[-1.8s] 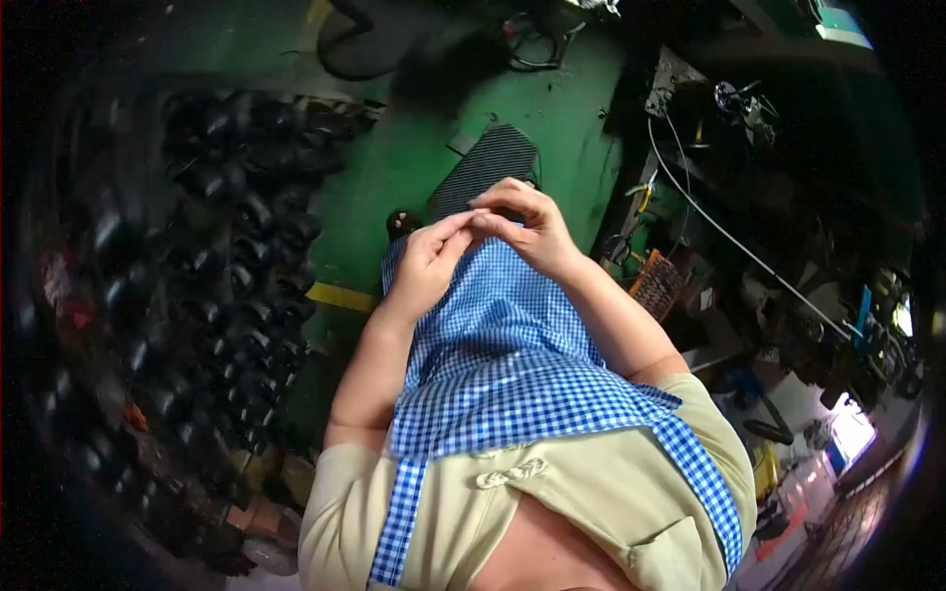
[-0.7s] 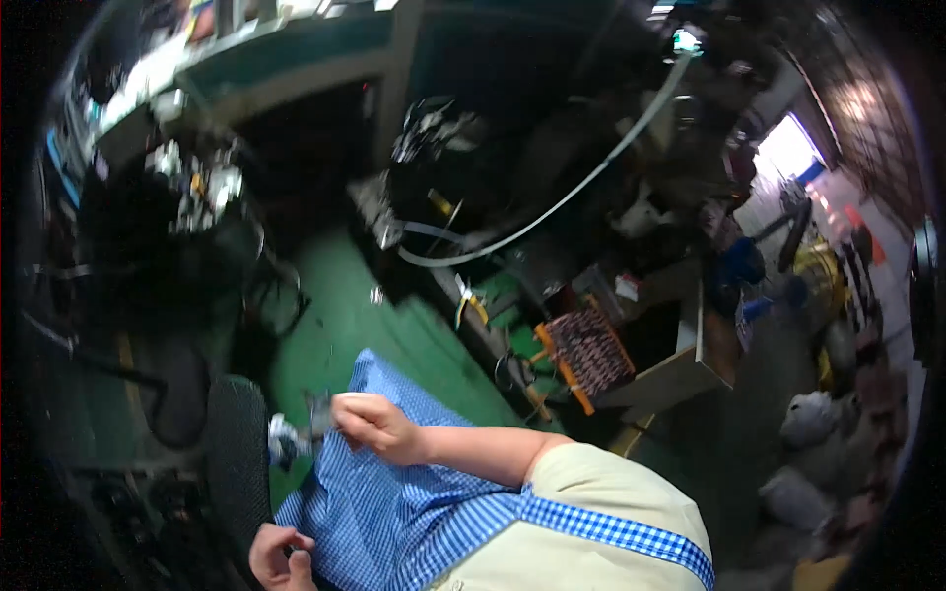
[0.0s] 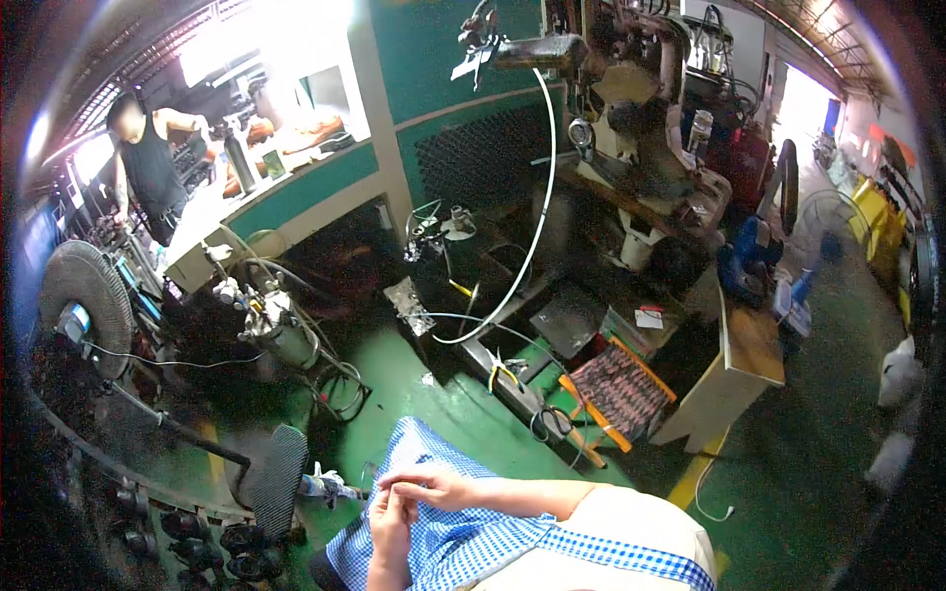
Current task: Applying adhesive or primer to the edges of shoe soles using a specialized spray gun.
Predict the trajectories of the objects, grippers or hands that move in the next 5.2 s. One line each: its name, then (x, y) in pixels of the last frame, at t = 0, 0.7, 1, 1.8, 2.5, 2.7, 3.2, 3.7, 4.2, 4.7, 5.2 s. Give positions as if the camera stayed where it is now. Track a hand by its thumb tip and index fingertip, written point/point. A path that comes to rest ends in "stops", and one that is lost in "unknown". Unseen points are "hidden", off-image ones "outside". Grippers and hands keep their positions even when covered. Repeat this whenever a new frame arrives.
silver spray gun with blue hose: hidden hidden hidden hidden (407, 512) (396, 496) (369, 467) (357, 452) (354, 449) (337, 442) (342, 442)
left hand: (393, 485)/(409, 492) (314, 569)/(332, 562) (406, 564)/(406, 562) (412, 537)/(410, 542) (412, 522)/(406, 524) (406, 515)/(400, 515) (436, 508)/(426, 487) (296, 532)/(272, 523) (330, 534)/(307, 521) stops
right hand: (397, 490)/(380, 481) (395, 468)/(399, 478) (442, 534)/(444, 524) (465, 533)/(463, 527) (425, 512)/(411, 501) (413, 501)/(401, 482) (381, 461)/(373, 452) (356, 467)/(353, 466) (350, 466)/(358, 462) (332, 457)/(344, 458) (338, 458)/(346, 458)

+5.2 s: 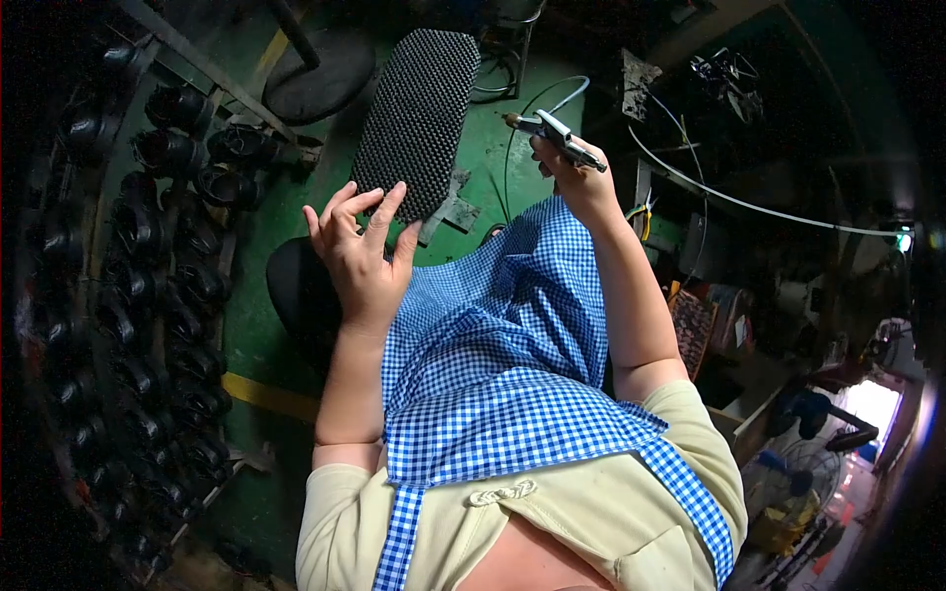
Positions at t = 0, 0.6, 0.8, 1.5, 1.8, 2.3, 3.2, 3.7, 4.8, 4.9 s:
silver spray gun with blue hose: (556, 136) (479, 174) (458, 192) (493, 195) (484, 229) (472, 194) (529, 161) (565, 175) (612, 167) (612, 166)
black mesh-covered swivel platform: (417, 126) (418, 125) (420, 122) (432, 112) stops
yellowish translucent hose loop: hidden hidden hidden hidden hidden (653, 203) (653, 203) (634, 223) (603, 278) (603, 278)
left hand: (416, 224)/(406, 187) (408, 224)/(398, 188) (403, 226)/(392, 192) (462, 264)/(431, 214) (499, 216)/(506, 190) (479, 179)/(482, 169) (537, 153)/(539, 150) (574, 169)/(575, 165) (625, 161)/(618, 160) (625, 160)/(617, 159)
right hand: (531, 145)/(531, 152) (470, 183)/(488, 178) (466, 200)/(472, 191) (489, 221)/(506, 188) (504, 263)/(524, 215) (613, 232)/(612, 232) (613, 160)/(613, 156) (631, 160)/(632, 156) (644, 169)/(647, 172) (645, 168)/(648, 170)

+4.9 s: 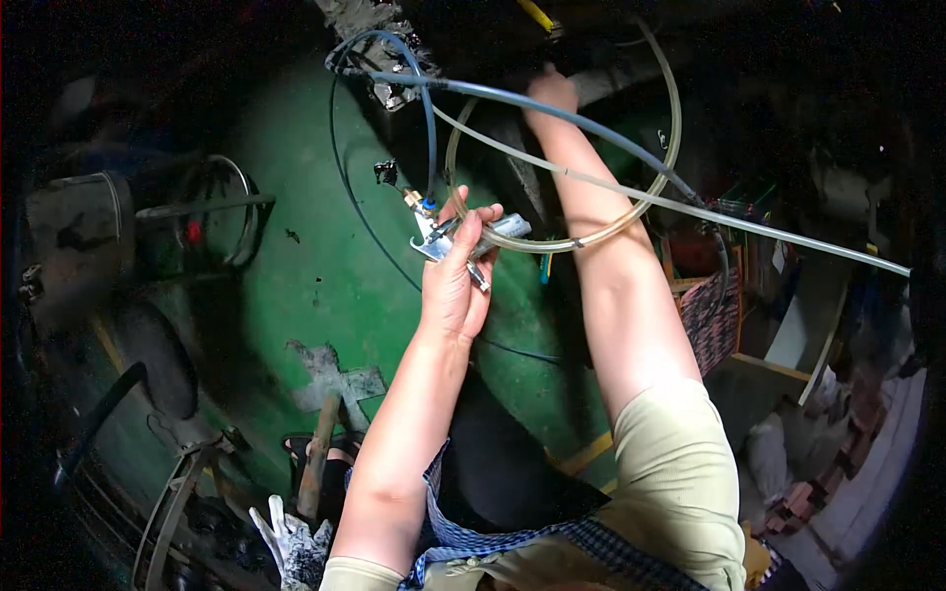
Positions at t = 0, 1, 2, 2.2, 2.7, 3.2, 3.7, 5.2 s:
silver spray gun with blue hose: (451, 241) (454, 270) (454, 267) (455, 265) (454, 264) (449, 258) (324, 455) (267, 586)
yellowish translucent hose loop: (569, 244) (577, 273) (582, 272) (584, 269) (581, 261) (565, 212) (544, 81) hidden
left hand: (462, 218)/(454, 195) (461, 247)/(453, 212) (465, 244)/(457, 209) (465, 244)/(456, 209) (464, 243)/(453, 209) (461, 231)/(452, 209) (316, 434)/(318, 408) outside
right hand: (521, 95)/(528, 90) (525, 114)/(538, 109) (526, 107)/(535, 104) (525, 105)/(533, 101) (522, 104)/(534, 99) (589, 193)/(529, 198) (504, 140)/(498, 134) outside/(223, 565)

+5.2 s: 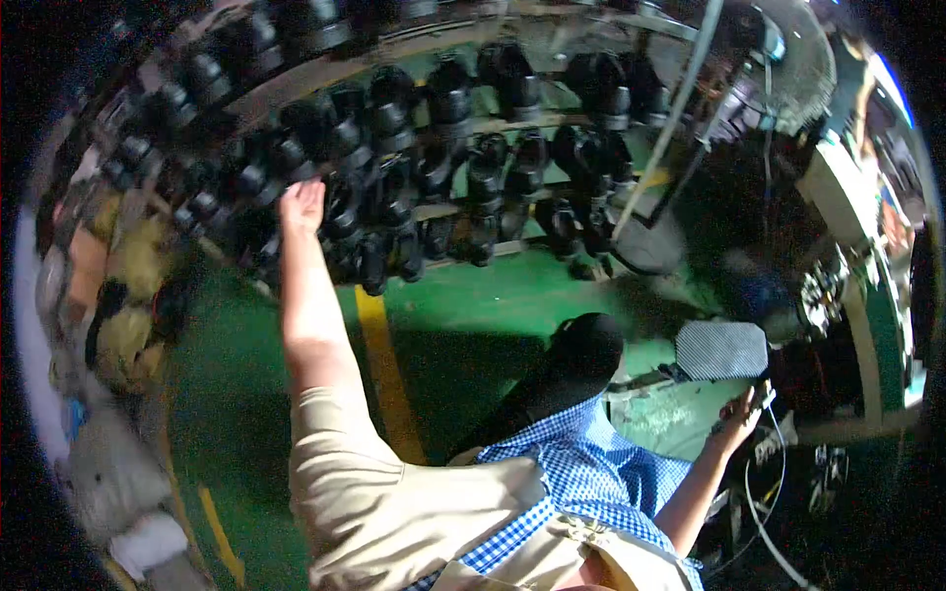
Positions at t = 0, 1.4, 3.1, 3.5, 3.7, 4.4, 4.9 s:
silver spray gun with blue hose: (760, 399) (757, 410) (805, 404) (780, 403) (761, 406) (745, 393) (731, 376)
left hand: (306, 184)/(312, 180) (492, 266)/(490, 265) (313, 266)/(323, 263) (318, 272)/(325, 267) (302, 262)/(310, 257) (326, 309)/(332, 304) (355, 311)/(359, 305)
right hand: (752, 391)/(764, 383) (745, 403)/(760, 393) (792, 404)/(797, 389) (768, 400)/(765, 393) (752, 397)/(754, 391) (734, 379)/(744, 373) (720, 374)/(727, 366)

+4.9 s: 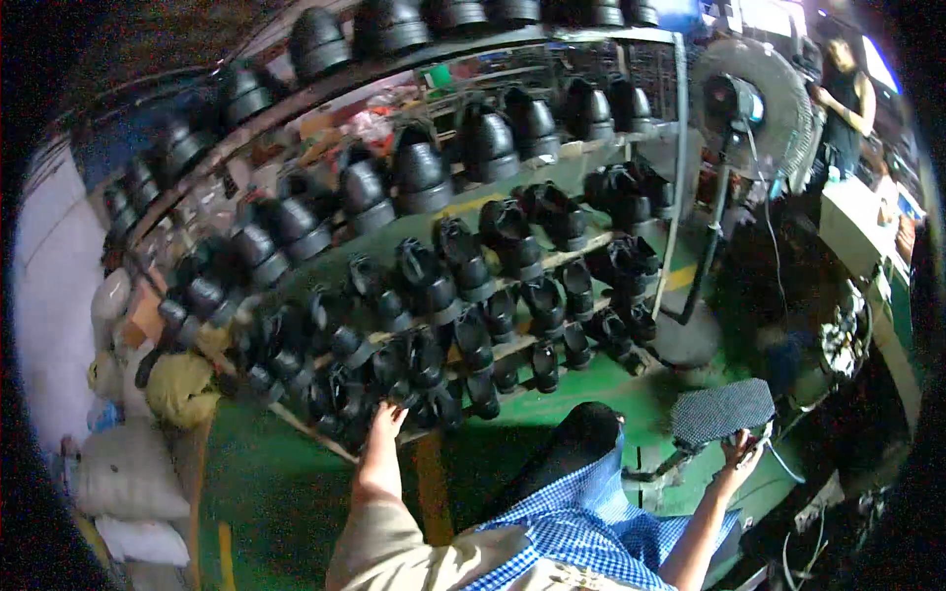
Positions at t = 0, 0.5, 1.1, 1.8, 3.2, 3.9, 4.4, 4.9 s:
silver spray gun with blue hose: (757, 440) (771, 426) (782, 429) (754, 438) (700, 488) (724, 486) (704, 477) (700, 471)
black leather lace-up shoe: (118, 204) (118, 204) (149, 189) (295, 365) (737, 406) (727, 403) stops
left hand: (391, 398)/(396, 394) (209, 233)/(195, 219) (132, 167)/(126, 172) (242, 379)/(229, 325) (635, 443)/(662, 444) (627, 453)/(656, 456) (619, 444)/(652, 444) (620, 442)/(655, 441)
right hand: (744, 440)/(753, 431) (760, 423)/(764, 412) (777, 427)/(783, 419) (739, 430)/(743, 429) (693, 489)/(702, 487) (710, 484)/(715, 484) (693, 474)/(700, 474) (690, 470)/(700, 467)

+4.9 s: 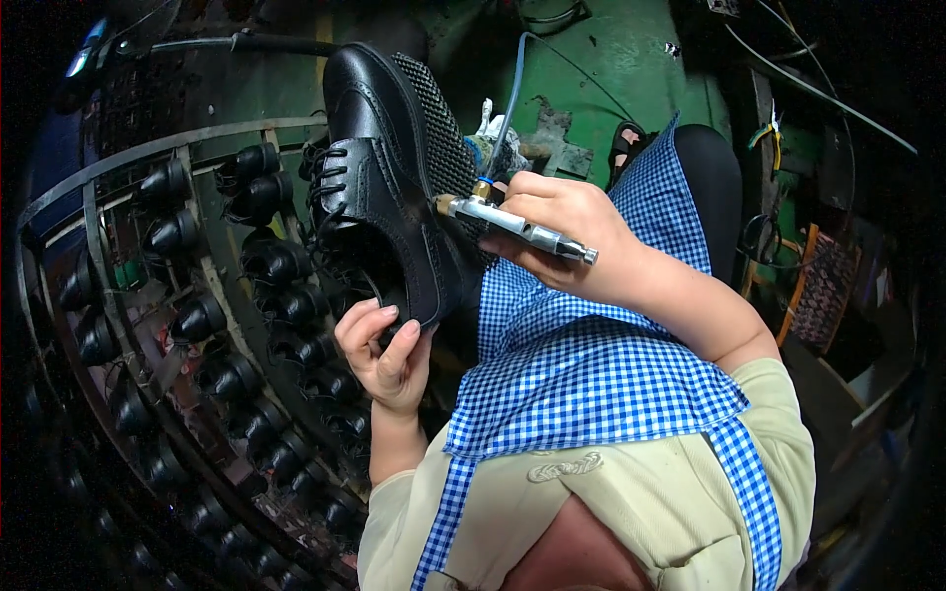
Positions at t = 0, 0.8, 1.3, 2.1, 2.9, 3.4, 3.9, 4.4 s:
silver spray gun with blue hose: (511, 225) (547, 258) (597, 288) (614, 168) (526, 85) (517, 108) (506, 155) (521, 188)
black mesh-covered swivel platform: (440, 151) (447, 159) (461, 161) hidden hidden hidden hidden (442, 105)
black leather lace-up shoe: (381, 185) (384, 193) (391, 199) (477, 129) (405, 163) (400, 164) (395, 165) (393, 156)
left hand: (426, 322)/(415, 325) (419, 334)/(435, 326) (457, 310)/(457, 291) (503, 108)/(478, 63) (418, 15)/(361, 9) (401, 10)/(346, 17) (382, 13)/(329, 23) (269, 86)/(268, 73)
right hand: (501, 244)/(502, 224) (529, 282)/(545, 270) (574, 313)/(591, 296) (583, 190)/(603, 180) (497, 106)/(522, 105) (494, 126)/(508, 120) (487, 171)/(506, 163) (504, 210)/(522, 198)

